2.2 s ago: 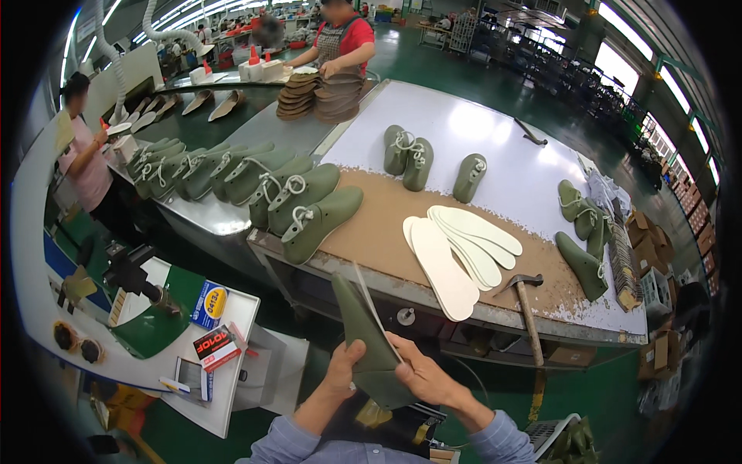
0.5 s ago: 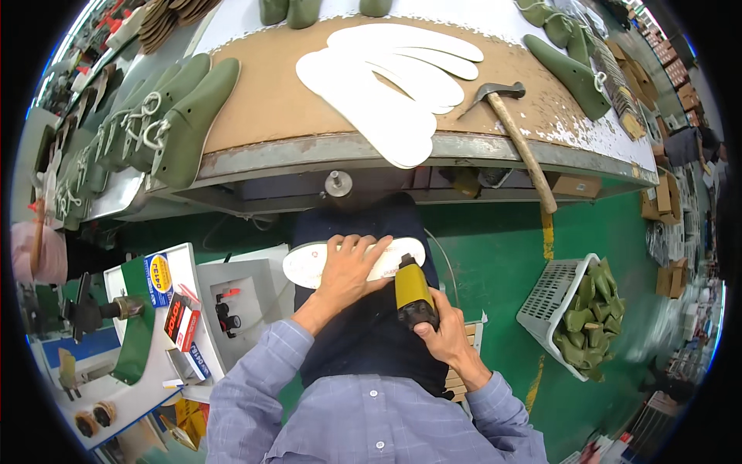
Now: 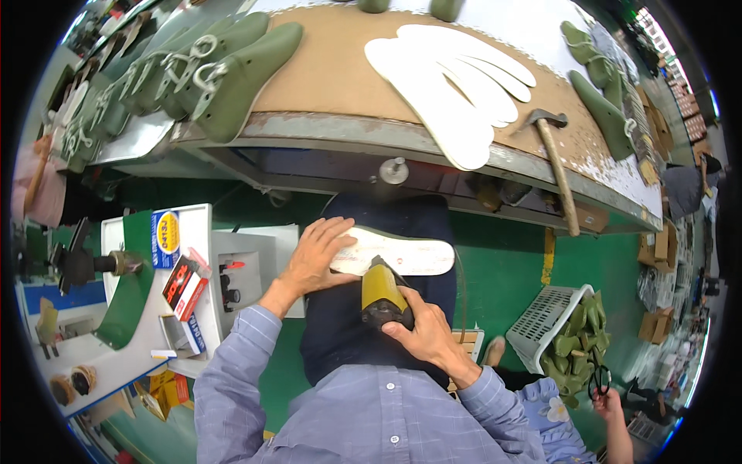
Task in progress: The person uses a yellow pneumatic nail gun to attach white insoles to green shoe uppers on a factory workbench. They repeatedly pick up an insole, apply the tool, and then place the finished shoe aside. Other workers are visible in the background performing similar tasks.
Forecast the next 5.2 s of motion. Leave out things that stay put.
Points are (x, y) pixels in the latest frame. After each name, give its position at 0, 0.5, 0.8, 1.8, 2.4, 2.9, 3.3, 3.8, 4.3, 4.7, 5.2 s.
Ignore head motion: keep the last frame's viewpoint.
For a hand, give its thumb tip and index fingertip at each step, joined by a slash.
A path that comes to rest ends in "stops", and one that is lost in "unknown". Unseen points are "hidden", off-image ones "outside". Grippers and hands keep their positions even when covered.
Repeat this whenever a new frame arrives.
yellow pneumatic nail gun: (383, 296) (353, 291) (370, 318) stops
green shoe last with lace: (388, 255) (387, 253) (390, 256) (296, 84) (308, 55) stops
green shoe last with lace: (445, 8) (445, 8) (445, 8) (445, 8) (445, 8) outside (436, 1) (434, 67) (312, 236) (383, 251) (377, 248)
white insole: (435, 107) (435, 107) (435, 107) (435, 107) (446, 79) (444, 95) (469, 76) (497, 71) (329, 268) (386, 245) (381, 244)
left hand: (355, 273)/(357, 238) (343, 268)/(341, 223) (348, 277)/(348, 229) (299, 141)/(270, 100) (344, 26)/outside (454, 14)/outside outside/(425, 6) (419, 156)/(409, 129) (402, 279)/(391, 235) (420, 269)/(420, 225) (405, 264)/(409, 222)
right hand: (381, 326)/(400, 289) (348, 322)/(371, 280) (372, 351)/(386, 304) (317, 176)/(316, 135) (459, 120)/(472, 95) (458, 140)/(473, 111) (480, 133)/(493, 113) (441, 132)/(489, 86) (380, 258)/(357, 242) (435, 267)/(444, 244) (380, 336)/(381, 305)

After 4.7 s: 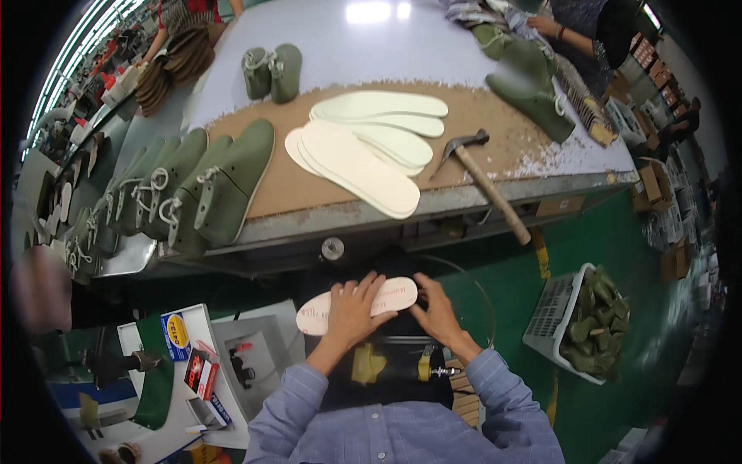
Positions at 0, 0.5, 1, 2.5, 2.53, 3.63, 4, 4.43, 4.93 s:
yellow pneumatic nail gun: (370, 364) (363, 366) (427, 350) (349, 343) (351, 344) (368, 361) stops
green shoe last with lace: (359, 309) (358, 307) (358, 313) (362, 307) (362, 307) (280, 190) (282, 169) (282, 178) (282, 178)
green shoe last with lace: (285, 73) (285, 73) (285, 73) (285, 73) (285, 73) (285, 73) (285, 73) (282, 73) (300, 69)
white insole: (380, 104) (380, 104) (380, 104) (380, 104) (380, 104) (380, 104) (375, 104) (445, 83) (468, 127)
left hand: (393, 316)/(381, 279) (379, 315)/(370, 279) (388, 317)/(376, 281) (339, 336)/(317, 295) (339, 336)/(317, 295) (299, 238)/(261, 205) (283, 210)/(259, 182) (281, 89)/(256, 83) (277, 82)/(292, 88)
right hand: (407, 310)/(410, 288) (378, 381)/(371, 355) (437, 374)/(431, 341) (354, 371)/(357, 335) (356, 372)/(359, 336) (386, 168)/(386, 148) (409, 114)/(417, 93) (459, 118)/(451, 103) (457, 183)/(465, 153)

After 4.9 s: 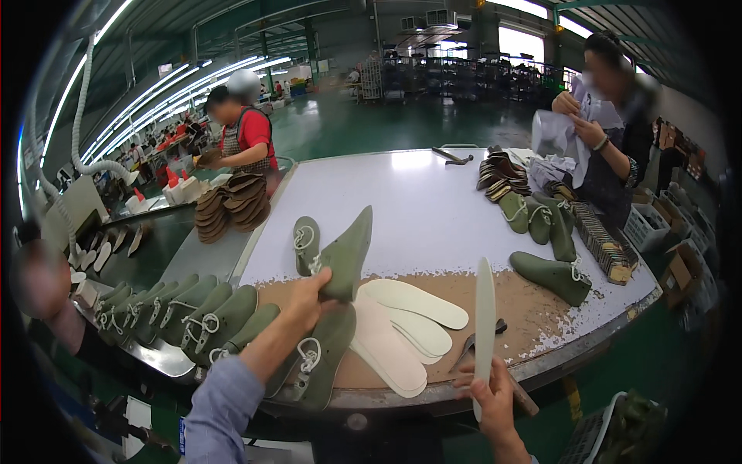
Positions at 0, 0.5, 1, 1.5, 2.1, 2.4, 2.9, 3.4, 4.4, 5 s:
green shoe last with lace: (323, 354) (323, 354) (323, 354) (323, 354) (323, 354) (323, 354) (323, 354) (323, 354) (325, 346) (229, 281)
green shoe last with lace: (345, 255) (336, 441) outside outside outside outside (376, 463) (380, 463) (438, 397) (317, 308)
white insole: (483, 331) (359, 442) (361, 462) (365, 463) outside outside outside (382, 463) (408, 398) (303, 314)
left hand: (325, 270)/(338, 274) outside outside/(393, 447) outside/(399, 446) outside/(402, 445) outside/(398, 446) outside/(335, 457) outside/(339, 454) (331, 380)/(311, 350) (223, 276)/(230, 276)
right hand: (469, 380)/(481, 348) outside/(355, 455) outside/(418, 462) outside outside outside outside outside (472, 449)/(429, 420) (336, 303)/(323, 303)

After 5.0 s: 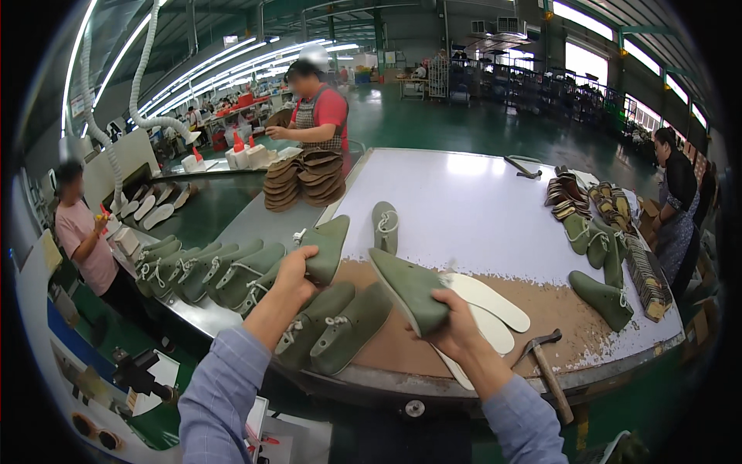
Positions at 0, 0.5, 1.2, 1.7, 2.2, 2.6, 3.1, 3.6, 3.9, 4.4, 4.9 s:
green shoe last with lace: (325, 249) (325, 230) (331, 227) stops
green shoe last with lace: (409, 291) (367, 242) stops
green shoe last with lace: (385, 227) (385, 227) (442, 236) (492, 246) (497, 245) (504, 246) (499, 247) (496, 260) stops
green shoe last with lace: (602, 299) (602, 299) (562, 292) (531, 288) stops
light green shoe last with lace: (577, 233) (577, 233) (577, 233) (585, 232) (552, 267) stops
green shoe last with lace: (597, 246) (597, 246) (597, 246) (604, 231) (573, 270) stops
green shoe last with lace: (612, 262) (612, 262) (612, 262) (612, 262) (622, 264) (591, 293) (591, 293) (589, 290) (607, 299) (599, 319) (608, 340)
green shoe last with lace: hidden (626, 238) (626, 238) (626, 238) (626, 238) (626, 244) (606, 266) (606, 277) stops
white insole: (465, 341) (465, 341) (465, 341) (465, 341) (465, 341) (465, 341) (465, 341) (465, 341) (462, 343) (464, 337) (437, 339)
left hand: (320, 244)/(323, 245) (315, 231)/(311, 214) (432, 243)/(424, 227) (479, 259)/(474, 237) (481, 255)/(478, 234) (492, 258)/(488, 236) (491, 257)/(482, 234) (484, 304)/(472, 278) (459, 369)/(447, 336) (484, 368)/(473, 335) (446, 352)/(440, 318)
right hand: (439, 289)/(420, 287) (498, 293)/(498, 280) (603, 268)/(602, 278) (591, 239)/(601, 242) (617, 278)/(626, 264) (634, 253)/(642, 251) (622, 283)/(625, 281) (585, 314)/(605, 296) (602, 333)/(608, 299) (597, 327)/(608, 320) (619, 346)/(610, 349)

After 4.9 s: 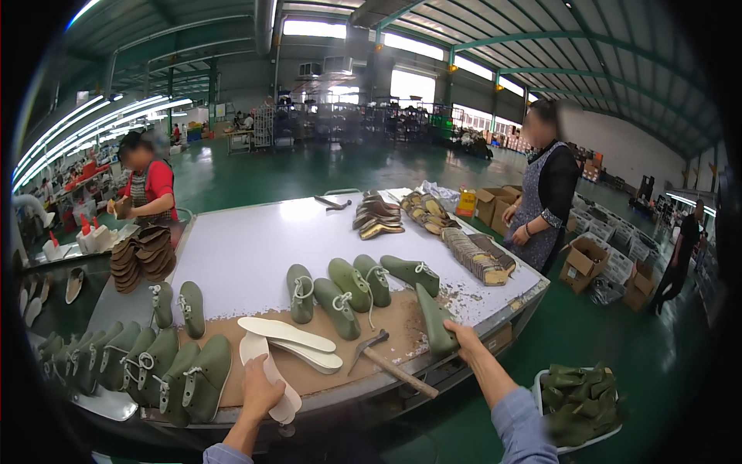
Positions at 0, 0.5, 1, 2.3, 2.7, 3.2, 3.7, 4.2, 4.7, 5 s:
green shoe last with lace: (435, 320) (429, 376) (282, 426) outside outside outside outside outside outside outside
white insole: (269, 374) (261, 369) (276, 400) outside outside outside outside outside outside outside
left hand: (282, 382)/(264, 356) (280, 374)/(242, 359) (278, 446)/(281, 429) outside/(327, 455) outside/(326, 451) outside/(331, 452) outside/(326, 453) outside outside outside/(309, 462)
right hand: (447, 321)/(442, 326) (447, 422)/(417, 400) outside/(309, 440) outside outside outside outside outside outside outside

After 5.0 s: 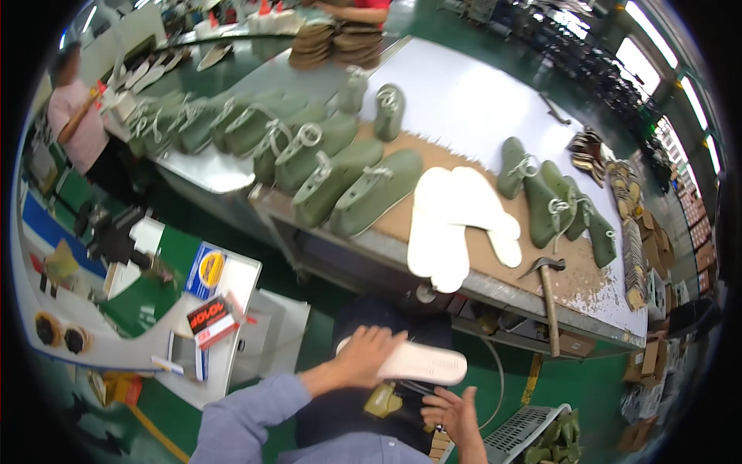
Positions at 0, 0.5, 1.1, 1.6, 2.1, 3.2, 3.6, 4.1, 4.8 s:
green shoe last with lace: (512, 167) (512, 167) (514, 164) (445, 226) (410, 256) (336, 338) (338, 343) (316, 371) (340, 358)
green shoe last with lace: (402, 365) (458, 174) (436, 135) stops
white insole: (467, 209) (467, 209) (467, 209) (467, 209) (467, 209) (467, 209) (467, 209) (459, 204) (380, 319)
left hand: (389, 373)/(407, 336) (445, 309)/(449, 243) (423, 290)/(423, 251) (411, 196)/(425, 190) (383, 253)/(407, 253) (310, 333)/(348, 317) (310, 335)/(338, 329) (288, 356)/(322, 364) (323, 351)/(352, 346)
right hand: (458, 391)/(431, 391) (480, 201)/(475, 183) (517, 174)/(518, 182) (488, 275)/(485, 249) (414, 315)/(437, 278) (366, 389)/(372, 360) (354, 400)/(357, 362) (482, 235)/(491, 206) (381, 370)/(386, 342)

